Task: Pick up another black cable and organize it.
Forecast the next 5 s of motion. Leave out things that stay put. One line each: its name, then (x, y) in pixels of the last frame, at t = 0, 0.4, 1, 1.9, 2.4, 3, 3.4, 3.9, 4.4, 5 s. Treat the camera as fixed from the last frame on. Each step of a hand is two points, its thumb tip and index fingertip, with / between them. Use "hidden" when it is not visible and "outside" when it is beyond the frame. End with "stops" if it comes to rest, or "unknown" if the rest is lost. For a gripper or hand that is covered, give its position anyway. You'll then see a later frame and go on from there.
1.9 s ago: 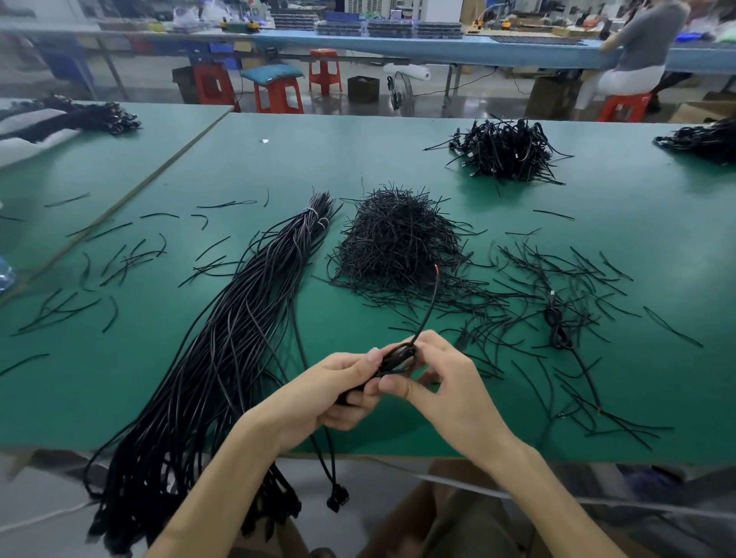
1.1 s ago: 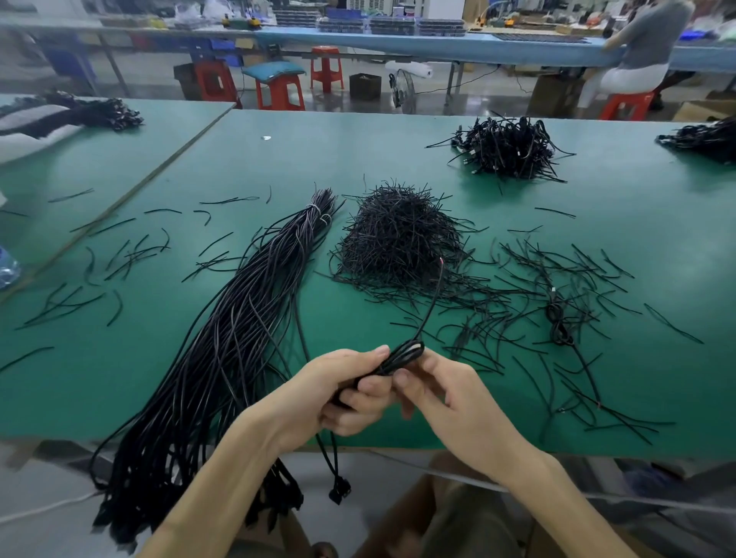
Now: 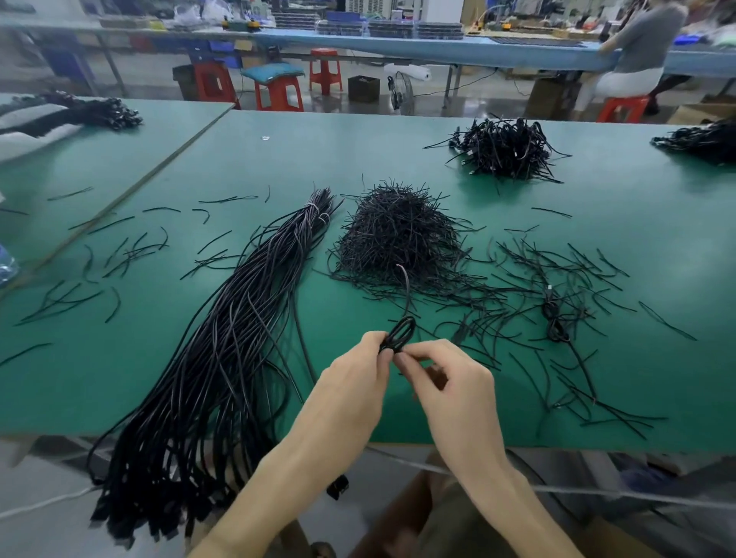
black USB cable: (393, 342) (395, 347) (394, 341) (391, 342) (383, 353) (377, 358) (385, 357) (371, 374) (364, 378) (368, 365)
left hand: (387, 346)/(392, 340) (394, 361)/(389, 303) (375, 357)/(379, 340) (380, 355)/(387, 337) (377, 367)/(377, 387) (372, 368)/(376, 395) (383, 366)/(399, 380) (369, 380)/(382, 365) (344, 364)/(383, 385) (386, 383)/(376, 333)
right hand: (399, 358)/(395, 358) (403, 358)/(404, 373) (395, 356)/(397, 369) (396, 360)/(392, 366) (392, 367)/(393, 363) (378, 378)/(380, 375) (395, 358)/(402, 382) (388, 352)/(386, 376) (378, 362)/(380, 390) (385, 359)/(388, 378)

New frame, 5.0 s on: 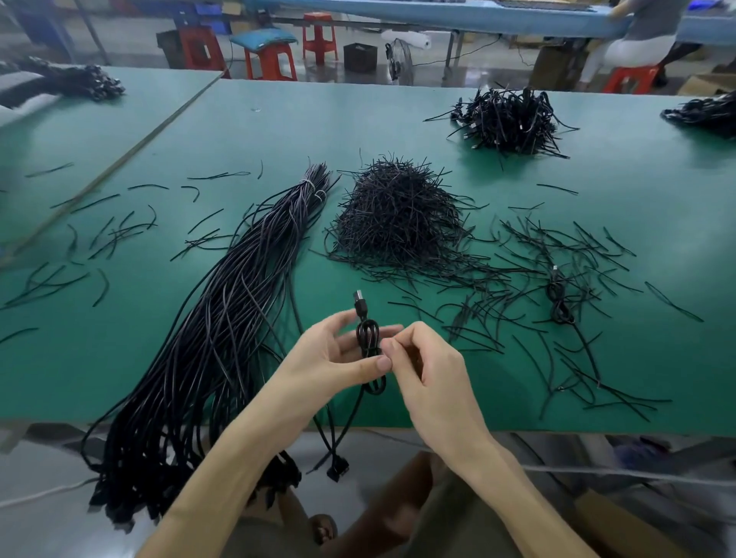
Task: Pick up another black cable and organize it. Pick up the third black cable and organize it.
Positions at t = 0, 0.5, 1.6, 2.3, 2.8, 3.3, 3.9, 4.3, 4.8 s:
black USB cable: (370, 351) (377, 340) (386, 323) (412, 350) (493, 280) (538, 279) stops
black USB cable: (296, 313) hidden hidden hidden hidden (299, 323) (360, 327) (354, 321) (403, 324)
left hand: (388, 367)/(377, 315) (384, 344)/(398, 351) (390, 348)/(395, 323) (349, 335)/(417, 319) (328, 302)/(323, 286) (310, 319)/(284, 324) (371, 327)/(360, 339) (334, 297)/(333, 287) (343, 304)/(342, 288)
right hand: (387, 342)/(390, 362) (394, 329)/(392, 355) (394, 329)/(396, 355) (414, 333)/(396, 354) (493, 287)/(497, 277) (530, 288)/(549, 278) (377, 346)/(336, 292) (349, 323)/(343, 326) (419, 268)/(403, 320)

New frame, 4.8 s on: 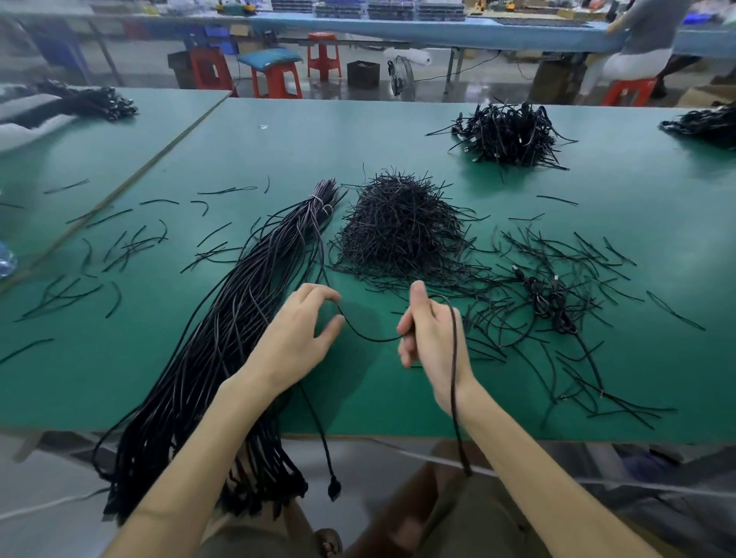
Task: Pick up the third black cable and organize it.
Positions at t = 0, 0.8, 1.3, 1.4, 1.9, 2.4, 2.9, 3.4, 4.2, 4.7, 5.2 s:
black USB cable: (397, 338) (408, 329) (407, 355) (399, 356) (392, 390) (381, 397) (372, 428) (373, 426) (389, 373) (421, 349) (394, 344)
left hand: (342, 317)/(341, 301) (436, 399)/(436, 403) (341, 278)/(351, 281) (319, 273)/(344, 252) (302, 279)/(334, 266) (261, 269)/(289, 275) (304, 302)/(251, 236) (353, 323)/(366, 316) (270, 248)/(285, 263) (391, 394)/(390, 422) (391, 310)/(451, 335)
right hand: (415, 282)/(400, 333) (432, 279)/(411, 322) (417, 310)/(418, 359) (405, 346)/(422, 383) (387, 397)/(397, 408) (385, 405)/(395, 419) (360, 433)/(389, 441) (357, 432)/(387, 440) (404, 384)/(412, 433) (456, 318)/(473, 377) (388, 356)/(394, 412)

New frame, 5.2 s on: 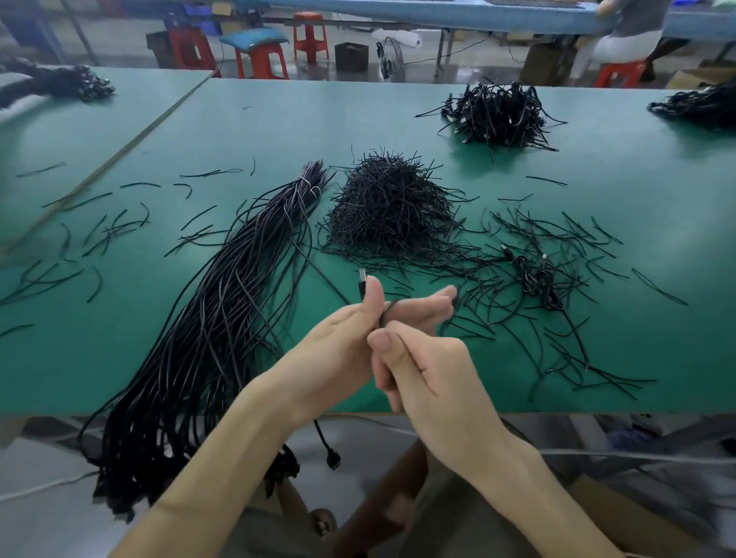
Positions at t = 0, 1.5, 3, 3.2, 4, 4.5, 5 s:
black USB cable: (385, 316) (339, 324) (333, 301) (333, 302) (363, 305) (368, 308) (366, 316)
left hand: (382, 283)/(443, 308) (315, 252)/(319, 311) (313, 258)/(363, 261) (321, 260)/(357, 269) (369, 296)/(404, 297) (371, 306)/(402, 308) (376, 310)/(403, 320)
right hand: (379, 327)/(386, 383) (384, 291)/(419, 345) (355, 324)/(365, 348) (347, 331)/(352, 319) (354, 317)/(353, 294) (360, 323)/(361, 295) (356, 328)/(360, 299)

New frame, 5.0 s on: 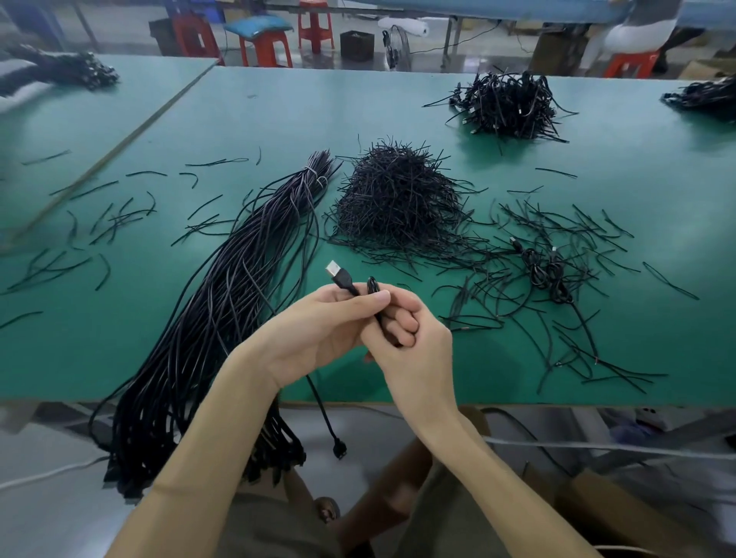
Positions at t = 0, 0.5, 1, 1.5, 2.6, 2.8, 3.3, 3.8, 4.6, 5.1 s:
black USB cable: (377, 304) (375, 299) (378, 294) (376, 308) (373, 319) (373, 326) (384, 331) (339, 274) stops
left hand: (387, 298)/(413, 308) (372, 296)/(408, 296) (374, 292)/(395, 291) (375, 302)/(364, 309) (373, 302)/(356, 328) (373, 303)/(355, 303) (386, 324)/(367, 356) (331, 270)/(330, 304) stops
right hand: (366, 316)/(370, 287) (363, 307)/(360, 292) (364, 314)/(375, 280) (356, 329)/(368, 287) (391, 329)/(379, 313) (404, 335)/(387, 328) (400, 335)/(384, 333) (416, 307)/(430, 281) (404, 329)/(416, 334) (437, 356)/(441, 353)

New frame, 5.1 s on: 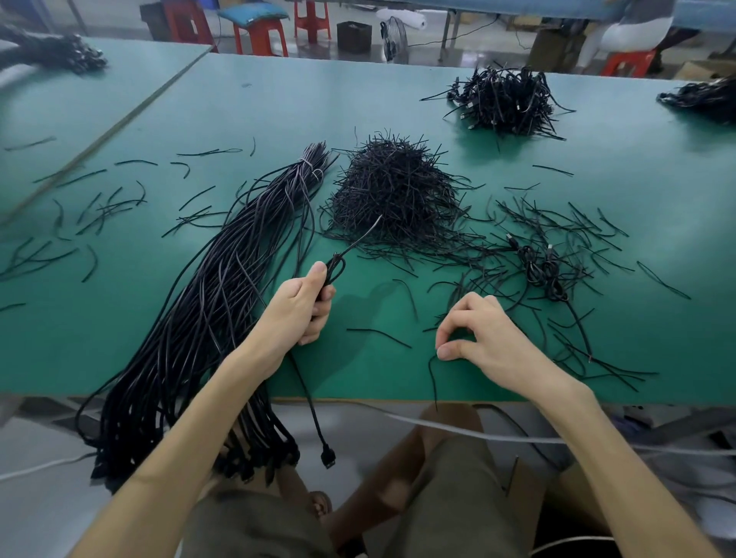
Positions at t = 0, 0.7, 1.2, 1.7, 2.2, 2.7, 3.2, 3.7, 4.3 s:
black USB cable: (330, 274) (338, 276) (349, 281) (351, 284) (344, 286) (357, 293) (353, 300) (342, 302) (345, 294)
black twist tie: (432, 377) (369, 276) (380, 279) (361, 292) (336, 281) (345, 288) hidden hidden hidden
left hand: (323, 263)/(325, 303) (330, 267)/(330, 306) (343, 276)/(335, 313) (341, 277)/(334, 317) (333, 269)/(326, 317) (344, 279)/(335, 318) (342, 280)/(368, 303) (327, 287)/(310, 319) (332, 271)/(336, 326)
right hand: (433, 355)/(437, 351) (371, 281)/(371, 282) (378, 292)/(385, 279) (360, 302)/(369, 290) (346, 311)/(357, 297) (344, 306)/(358, 273) (328, 315)/(337, 287) (334, 307)/(335, 316) (350, 298)/(347, 329)

